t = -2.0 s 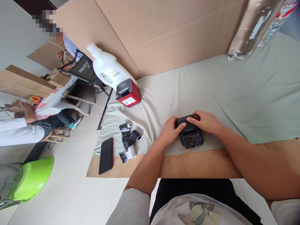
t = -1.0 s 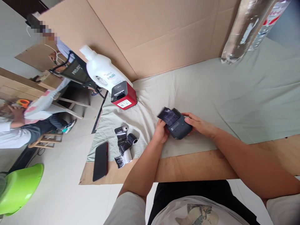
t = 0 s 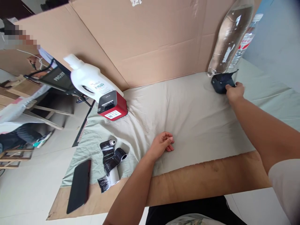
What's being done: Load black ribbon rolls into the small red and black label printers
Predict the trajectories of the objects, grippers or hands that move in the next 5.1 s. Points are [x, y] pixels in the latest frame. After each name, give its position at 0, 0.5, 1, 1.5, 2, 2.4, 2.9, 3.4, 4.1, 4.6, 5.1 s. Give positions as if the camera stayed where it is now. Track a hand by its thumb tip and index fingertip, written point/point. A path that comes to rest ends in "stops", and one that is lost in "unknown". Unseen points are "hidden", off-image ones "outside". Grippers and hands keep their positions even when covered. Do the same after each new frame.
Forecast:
red and black label printer: [112, 106] [112, 106] [114, 107] [133, 107] [174, 140] [174, 144] [174, 146] [172, 151] [174, 146] [171, 150] [171, 150]
twin-spool black ribbon roll: hidden hidden hidden hidden hidden hidden hidden hidden hidden [172, 159] [175, 147]
left hand: [175, 138]/[172, 138] [183, 154]/[182, 148] [122, 105]/[106, 102] [131, 107]/[121, 105] [186, 150]/[166, 137] [184, 171]/[169, 148] [162, 167]/[155, 148] [151, 153]/[160, 135] [158, 161]/[155, 134] [166, 148]/[170, 137] [174, 143]/[178, 138]
right hand: [224, 86]/[236, 84] [217, 134]/[219, 121] [219, 140]/[218, 124] [219, 138]/[219, 125] [218, 137]/[218, 125] [218, 137]/[218, 125] [212, 136]/[209, 122] unknown

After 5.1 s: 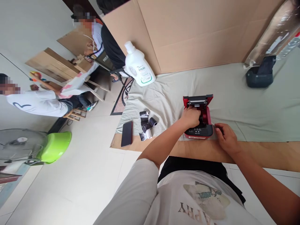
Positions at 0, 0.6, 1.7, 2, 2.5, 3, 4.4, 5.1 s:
black ribbon roll with white core: [144, 114] [144, 114] [145, 110] [163, 121] [189, 141] [195, 146] [200, 149] [200, 140]
twin-spool black ribbon roll: [201, 118] [141, 131] [139, 135] stops
left hand: [196, 120]/[200, 117] [143, 132]/[145, 126] [149, 108]/[147, 107] [162, 118]/[163, 114] [187, 144]/[188, 132] [191, 158]/[190, 134] [200, 157]/[194, 144] [199, 144]/[198, 135]
right hand: [217, 128]/[214, 125] [215, 129]/[213, 127] [214, 129]/[213, 127] [218, 130]/[215, 127] [196, 148]/[194, 133] [206, 140]/[197, 137] [201, 156]/[194, 143] [203, 147]/[203, 142]

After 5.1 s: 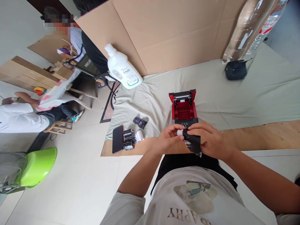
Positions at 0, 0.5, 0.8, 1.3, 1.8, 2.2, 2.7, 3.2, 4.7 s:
red and black label printer: [184, 109] [184, 109] [184, 109] [184, 109] [184, 109] [184, 109] [184, 109] [185, 117] [186, 115]
black ribbon roll with white core: [187, 134] [184, 113] [184, 114] [183, 113] [182, 113] [182, 120] [184, 125] [186, 128] [188, 126]
left hand: [186, 137]/[185, 129] [176, 117]/[178, 112] [177, 117]/[179, 113] [173, 115]/[178, 112] [173, 116]/[177, 114] [172, 116]/[175, 113] [181, 125]/[184, 127] [183, 126]/[182, 125] [177, 124]/[177, 115]
right hand: [190, 139]/[189, 135] [184, 115]/[184, 110] [185, 117]/[185, 112] [183, 118]/[183, 113] [183, 118]/[182, 113] [183, 120]/[181, 118] [184, 142]/[181, 128] [194, 102]/[190, 98] [196, 129]/[198, 106]

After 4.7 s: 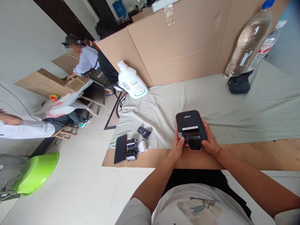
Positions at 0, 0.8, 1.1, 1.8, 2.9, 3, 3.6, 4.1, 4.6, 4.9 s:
small black label printer: [239, 84] [239, 84] [239, 84] [239, 84] [183, 118] [180, 117] [185, 120] [187, 121] stops
red and black label printer: [190, 128] [144, 99] [142, 100] stops
black ribbon roll with white core: [193, 139] [140, 91] [139, 94] stops
black ribbon roll: hidden hidden hidden hidden [190, 124] [185, 123] [187, 126] [188, 129] [188, 130] [190, 131]
left hand: [182, 137]/[182, 127] [135, 98]/[138, 98] [130, 98]/[132, 99] [183, 127]/[186, 125] [176, 118]/[181, 114] [173, 118]/[180, 116] [178, 117]/[183, 114] [177, 117]/[183, 116] [178, 118]/[182, 121] [178, 117]/[183, 120]
right hand: [202, 143]/[203, 119] [186, 154]/[181, 132] [185, 153]/[180, 134] [213, 108]/[217, 100] [183, 130]/[189, 113] [189, 123]/[187, 114] [187, 124]/[188, 109] [186, 123]/[195, 107] [186, 124]/[194, 108] [190, 121]/[193, 109]

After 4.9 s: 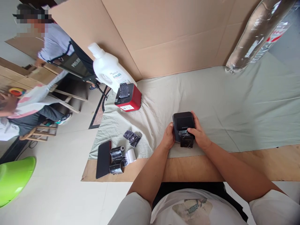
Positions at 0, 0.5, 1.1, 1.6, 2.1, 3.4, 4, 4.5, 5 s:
small black label printer: [184, 127] [189, 129] [188, 131] [187, 131] [187, 131] [186, 132] [186, 131] [185, 131] [186, 136]
black ribbon roll: [132, 138] [132, 138] [132, 138] [132, 138] [132, 138] [133, 139] [179, 152] [187, 133] [186, 142]
black ribbon roll: [187, 138] [189, 132] [187, 134] [189, 133] [189, 133] [141, 152] stops
left hand: [173, 122]/[178, 124] [178, 126]/[182, 129] [184, 129]/[184, 128] [194, 131]/[191, 133] [186, 133]/[189, 127] [138, 140]/[135, 135] [182, 155]/[182, 144] [187, 133]/[188, 128] [169, 123]/[171, 123]
right hand: [187, 127]/[190, 110] [197, 114]/[192, 117] [190, 115]/[194, 124] [192, 114]/[192, 122] [192, 114]/[193, 122] [191, 115]/[194, 123] [191, 115]/[193, 123] [190, 115]/[191, 123] [200, 112]/[189, 123]

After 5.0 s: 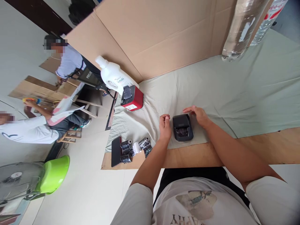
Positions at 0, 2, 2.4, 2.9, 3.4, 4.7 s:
small black label printer: [182, 127] [235, 68] stops
red and black label printer: [132, 99] [132, 99] [132, 99] [132, 98] [172, 101] [184, 120]
black ribbon roll with white core: [127, 93] [127, 93] [127, 93] [127, 92] [166, 91] [182, 111]
left hand: [166, 116]/[168, 116] [181, 126]/[183, 126] [183, 127]/[181, 125] [138, 98]/[120, 96] [174, 106]/[158, 95] [174, 135]/[169, 124]
right hand: [193, 103]/[185, 115] [237, 53]/[236, 56] [198, 110]/[197, 101] [197, 115]/[196, 106] [197, 114]/[196, 106] [193, 103]/[186, 102]

